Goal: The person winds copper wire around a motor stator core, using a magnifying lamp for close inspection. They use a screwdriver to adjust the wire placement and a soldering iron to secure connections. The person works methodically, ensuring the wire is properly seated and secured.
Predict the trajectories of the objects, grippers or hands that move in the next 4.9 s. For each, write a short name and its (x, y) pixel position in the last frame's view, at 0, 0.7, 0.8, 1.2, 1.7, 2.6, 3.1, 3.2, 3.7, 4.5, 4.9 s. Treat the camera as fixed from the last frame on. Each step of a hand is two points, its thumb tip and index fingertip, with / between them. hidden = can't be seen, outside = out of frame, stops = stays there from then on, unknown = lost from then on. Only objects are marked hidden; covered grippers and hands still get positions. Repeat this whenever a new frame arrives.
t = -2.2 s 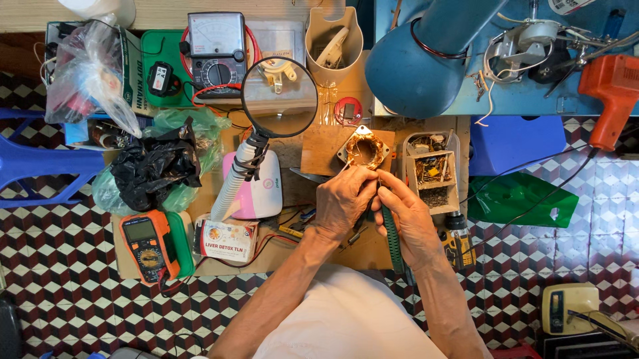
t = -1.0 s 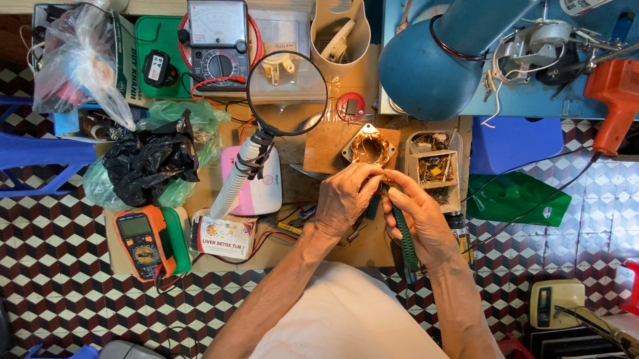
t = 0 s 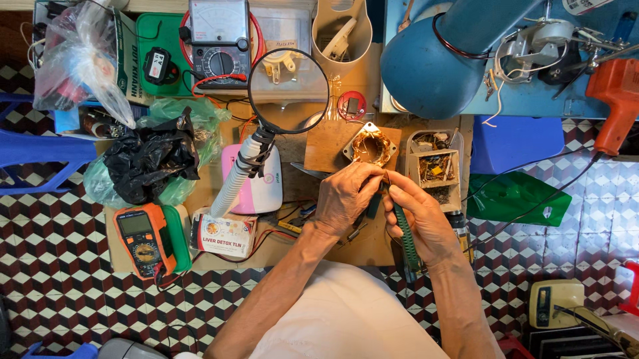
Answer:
green utility knife: (403, 225) (406, 224) (407, 222) (414, 195) (414, 196) (392, 229) (396, 227) (397, 227) (408, 226) (391, 231) (398, 227)
right hand: (396, 189)/(384, 173) (399, 171)/(393, 177) (396, 169)/(393, 177) (391, 174)/(390, 173) (391, 174)/(392, 168) (387, 191)/(381, 170) (391, 189)/(381, 169) (394, 189)/(382, 169) (409, 186)/(397, 168) (386, 190)/(381, 171) (395, 186)/(386, 171)

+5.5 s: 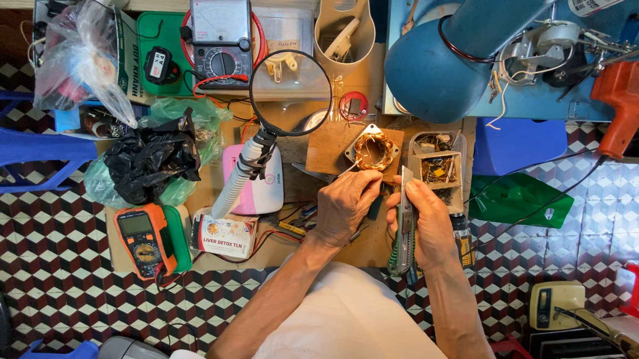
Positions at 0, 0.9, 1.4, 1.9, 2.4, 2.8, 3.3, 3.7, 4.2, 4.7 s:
green utility knife: (405, 223) (417, 190) (416, 199) (417, 220) (395, 229) (390, 224) (391, 224) (395, 224) (401, 222) (393, 225)
right hand: (412, 184)/(395, 178) (397, 174)/(395, 175) (396, 184)/(397, 175) (430, 183)/(421, 170) (400, 198)/(400, 177) (392, 191)/(388, 170) (392, 188)/(386, 170) (399, 189)/(387, 171) (410, 186)/(400, 168) (395, 192)/(385, 172)

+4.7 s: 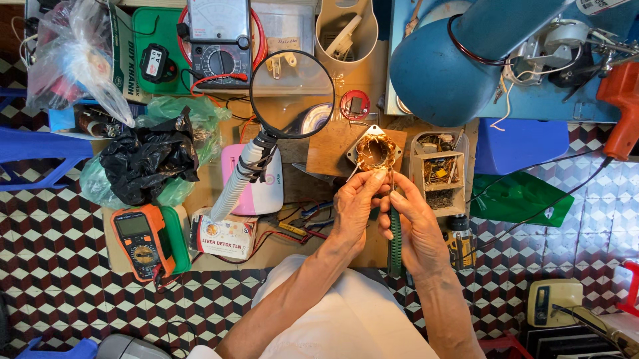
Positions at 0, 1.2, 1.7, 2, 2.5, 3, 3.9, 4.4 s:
green utility knife: (395, 228) (400, 230) (399, 229) (402, 227) (385, 235) (397, 235) (391, 234) (375, 245)
left hand: (380, 176)/(385, 177) (375, 173)/(382, 178) (376, 173)/(383, 178) (373, 171)/(383, 176) (374, 172)/(379, 175) (378, 174)/(380, 175) (364, 194)/(370, 190) (196, 172)/(213, 170)
right hand: (398, 195)/(387, 173) (398, 201)/(392, 175) (397, 196)/(387, 174) (404, 196)/(392, 175) (388, 211)/(390, 201) (407, 204)/(396, 183) (386, 201)/(397, 183) (364, 210)/(368, 217)

